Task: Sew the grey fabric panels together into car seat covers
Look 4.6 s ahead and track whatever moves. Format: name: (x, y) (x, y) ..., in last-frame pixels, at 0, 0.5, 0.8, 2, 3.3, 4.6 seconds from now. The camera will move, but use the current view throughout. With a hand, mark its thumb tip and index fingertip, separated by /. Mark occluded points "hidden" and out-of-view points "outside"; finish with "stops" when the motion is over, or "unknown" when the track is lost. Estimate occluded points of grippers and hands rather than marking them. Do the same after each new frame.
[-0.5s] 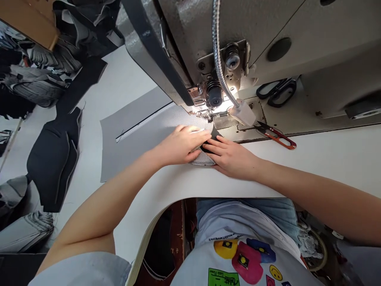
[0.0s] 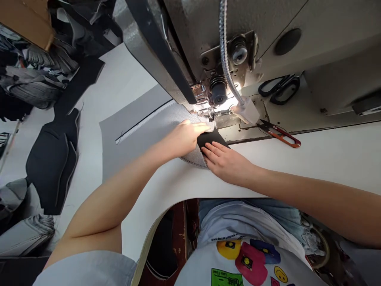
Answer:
large black fabric panel with grey backing: (149, 137) (148, 134) (149, 128) (149, 133) (150, 133) (155, 133)
left hand: (191, 135)/(210, 130) (200, 134)/(212, 125) (195, 140)/(208, 133) (202, 132)/(210, 128) (199, 134)/(205, 126) (201, 130)/(207, 132)
right hand: (211, 163)/(202, 155) (205, 168)/(200, 148) (198, 180)/(198, 152) (193, 181)/(192, 153) (197, 170)/(197, 147) (188, 169)/(191, 144)

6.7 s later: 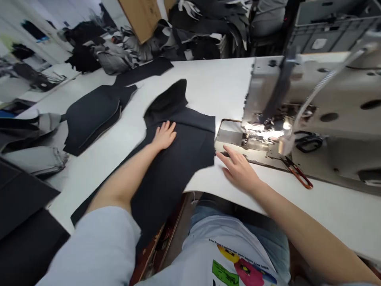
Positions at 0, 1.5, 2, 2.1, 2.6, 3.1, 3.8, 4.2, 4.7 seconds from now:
large black fabric panel with grey backing: (167, 163) (157, 158) (157, 158) (157, 158) (157, 158) (157, 158) (162, 156) (161, 150) (175, 162)
small curved grey fabric panel: hidden hidden hidden hidden (17, 70) (200, 150) (209, 144) (208, 146) (225, 163)

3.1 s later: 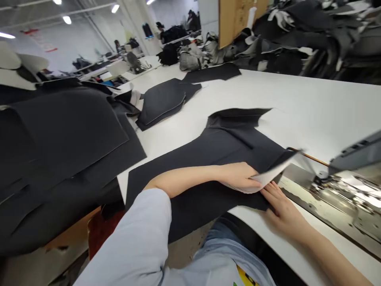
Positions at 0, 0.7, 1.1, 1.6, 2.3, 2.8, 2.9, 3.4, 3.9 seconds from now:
large black fabric panel with grey backing: (211, 159) (215, 160) (214, 154) (225, 172) (229, 171) (230, 169) (230, 169) (230, 168) (227, 169)
small curved grey fabric panel: (265, 176) (274, 172) (267, 171) (286, 202) (289, 203) (290, 204) (290, 204) (289, 200) (288, 201)
left hand: (260, 186)/(259, 180) (272, 175)/(282, 168) (276, 168)/(278, 163) (308, 199)/(310, 185) (313, 199)/(312, 185) (313, 200)/(314, 186) (314, 199)/(314, 186) (314, 196)/(314, 185) (313, 200)/(313, 188)
right hand: (268, 204)/(256, 181) (279, 195)/(272, 190) (270, 194)/(266, 193) (298, 229)/(287, 219) (305, 231)/(292, 222) (301, 232)/(289, 223) (302, 232)/(289, 221) (305, 230)/(291, 221) (299, 231)/(292, 229)

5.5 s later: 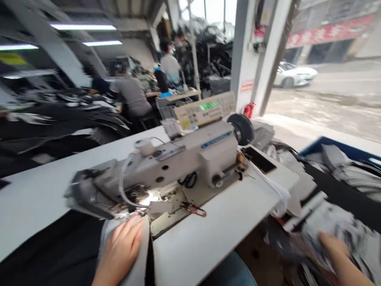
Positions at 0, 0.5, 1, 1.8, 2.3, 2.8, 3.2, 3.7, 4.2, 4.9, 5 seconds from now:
large black fabric panel with grey backing: (51, 254) outside outside outside outside outside outside outside outside outside outside
small curved grey fabric panel: (128, 250) (126, 272) (127, 266) (129, 263) (127, 259) (119, 252) (121, 244) (120, 234) (120, 240) (120, 234) (120, 228)
narrow grey fabric strip: hidden hidden (138, 262) (147, 260) (148, 256) (141, 248) (145, 238) (143, 232) (143, 233) (144, 228) (145, 227)
left hand: (138, 231)/(145, 221) (135, 236)/(144, 230) (142, 245)/(141, 252) (142, 241)/(147, 222) (151, 237)/(147, 220) (136, 251)/(144, 232) (143, 253)/(148, 234) (146, 241)/(145, 227) (141, 251)/(146, 246) (138, 250)/(146, 242) (138, 244)/(145, 238)

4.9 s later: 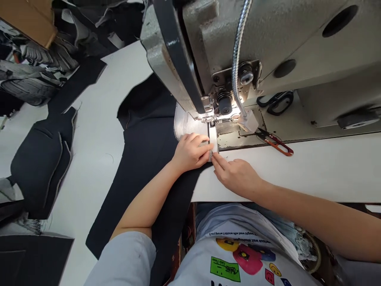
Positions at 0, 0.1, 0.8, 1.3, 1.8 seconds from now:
large black fabric panel with grey backing: (149, 159) (150, 155) (146, 151) (145, 153) (145, 143)
small curved grey fabric panel: (192, 130) (192, 125) (189, 115) (185, 107) (183, 92)
narrow grey fabric strip: (213, 135) (213, 134) (211, 127) (211, 128) hidden
left hand: (208, 149)/(212, 147) (207, 145)/(211, 143) (205, 139)/(209, 132) (206, 136)/(209, 135) (206, 122)/(205, 124)
right hand: (222, 167)/(212, 158) (222, 163)/(211, 153) (221, 150)/(216, 141) (221, 144)/(215, 136) (221, 141)/(217, 134)

